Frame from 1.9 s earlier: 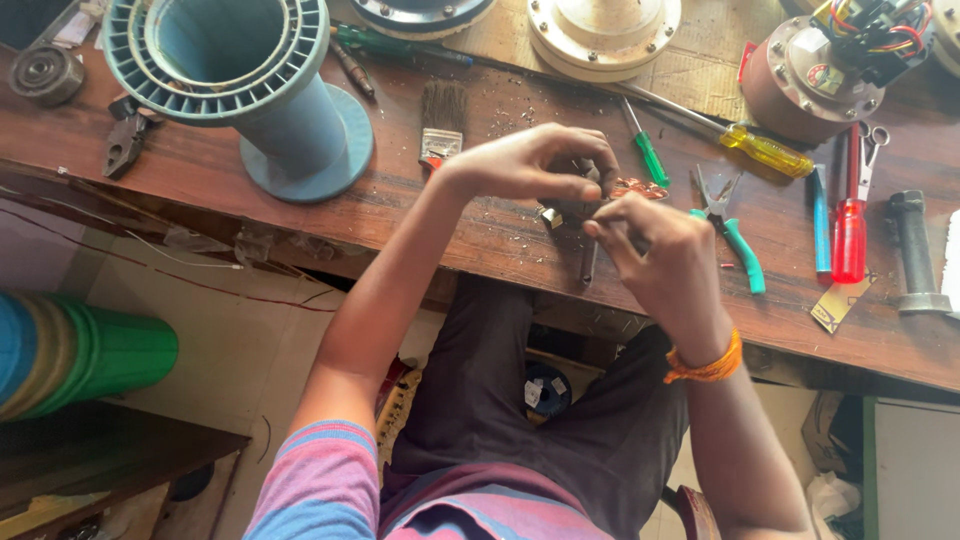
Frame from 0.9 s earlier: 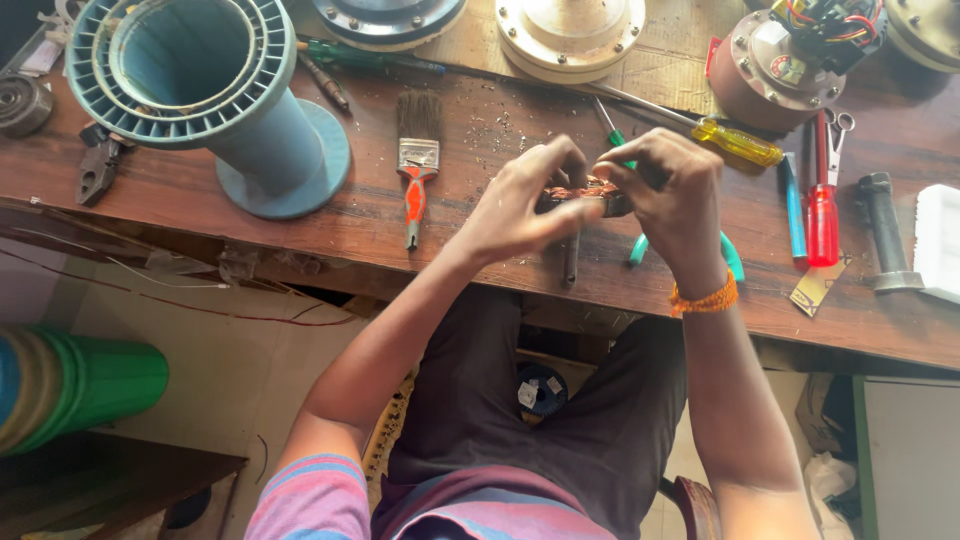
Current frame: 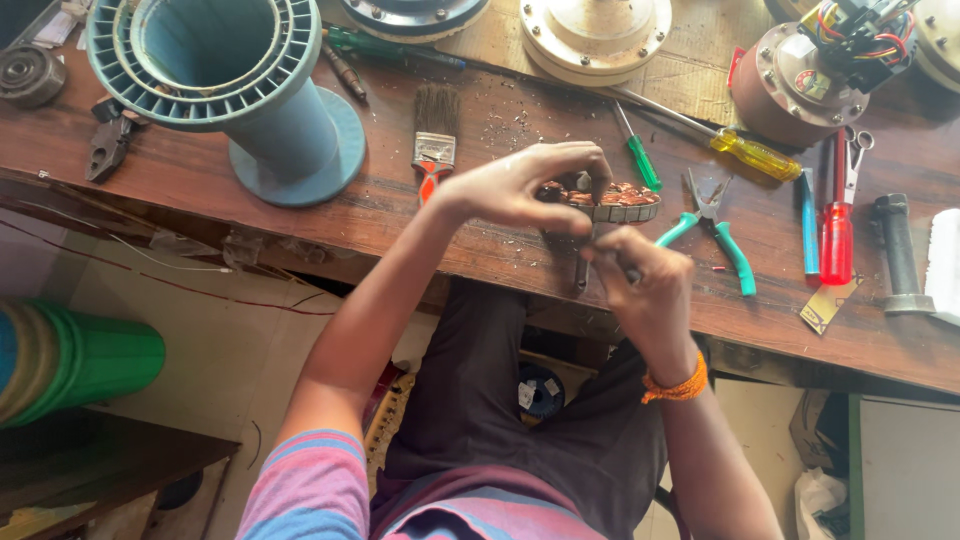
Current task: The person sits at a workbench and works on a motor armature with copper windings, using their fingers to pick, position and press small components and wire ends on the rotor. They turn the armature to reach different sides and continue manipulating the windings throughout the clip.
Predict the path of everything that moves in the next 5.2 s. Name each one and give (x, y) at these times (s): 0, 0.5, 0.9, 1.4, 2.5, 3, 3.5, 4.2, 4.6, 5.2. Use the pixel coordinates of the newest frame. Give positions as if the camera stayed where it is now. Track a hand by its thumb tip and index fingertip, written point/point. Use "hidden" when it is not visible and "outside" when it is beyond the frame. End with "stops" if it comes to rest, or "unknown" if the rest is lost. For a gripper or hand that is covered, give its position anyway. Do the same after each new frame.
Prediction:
left hand: (588, 231)/(600, 191) (598, 230)/(596, 186) (612, 188)/(606, 158) (585, 205)/(599, 192) (620, 197)/(605, 169) (579, 203)/(595, 199) (613, 243)/(607, 191) (622, 191)/(614, 162) (594, 208)/(608, 194) (598, 235)/(608, 197)
right hand: (588, 254)/(599, 252) (657, 204)/(666, 198) (610, 155)/(623, 149) (586, 230)/(600, 223) (618, 164)/(632, 157) (593, 233)/(607, 221) (634, 259)/(634, 253) (620, 153)/(637, 148) (601, 224)/(618, 214) (601, 246)/(605, 240)

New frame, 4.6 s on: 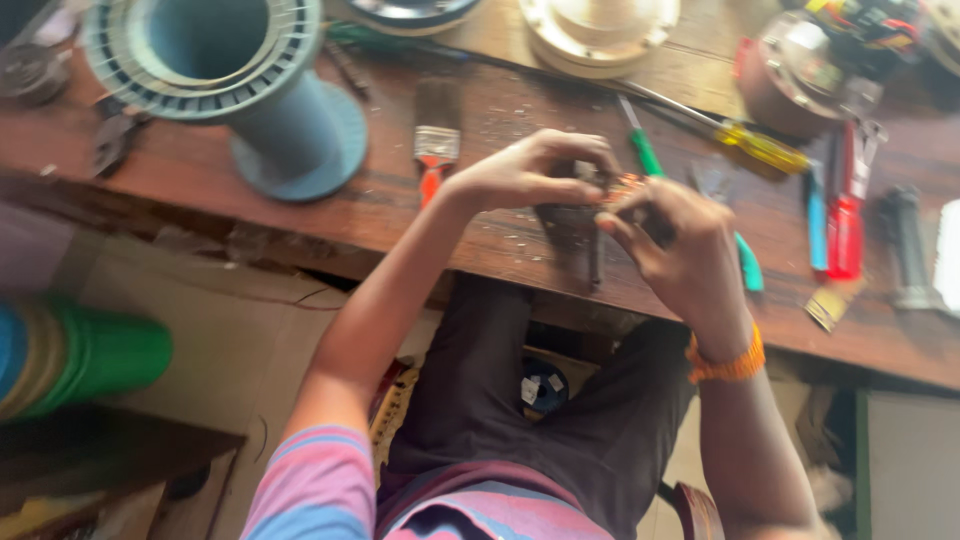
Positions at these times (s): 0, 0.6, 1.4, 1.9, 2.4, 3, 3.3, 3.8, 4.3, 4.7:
left hand: (599, 201)/(613, 187) (603, 229)/(612, 190) (608, 234)/(603, 186) (611, 200)/(620, 186) (599, 233)/(606, 198) (606, 231)/(605, 184) (623, 191)/(616, 154) (596, 204)/(608, 197) (617, 233)/(608, 186) (614, 224)/(604, 182)
right hand: (606, 218)/(623, 208) (606, 241)/(610, 234) (633, 180)/(649, 176) (621, 169)/(644, 171) (599, 251)/(607, 249) (638, 188)/(651, 183) (622, 149)/(642, 145) (593, 232)/(609, 226) (655, 243)/(658, 233) (631, 180)/(637, 168)

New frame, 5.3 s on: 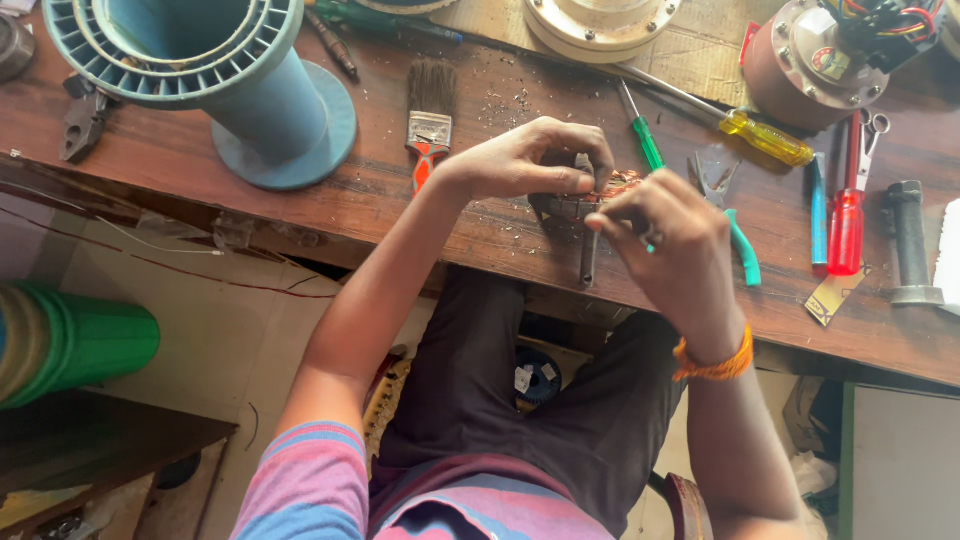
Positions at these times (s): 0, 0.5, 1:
left hand: (593, 192)/(606, 183) (614, 229)/(610, 179) (616, 223)/(606, 174)
right hand: (593, 220)/(614, 214) (645, 245)/(652, 234) (625, 166)/(638, 154)

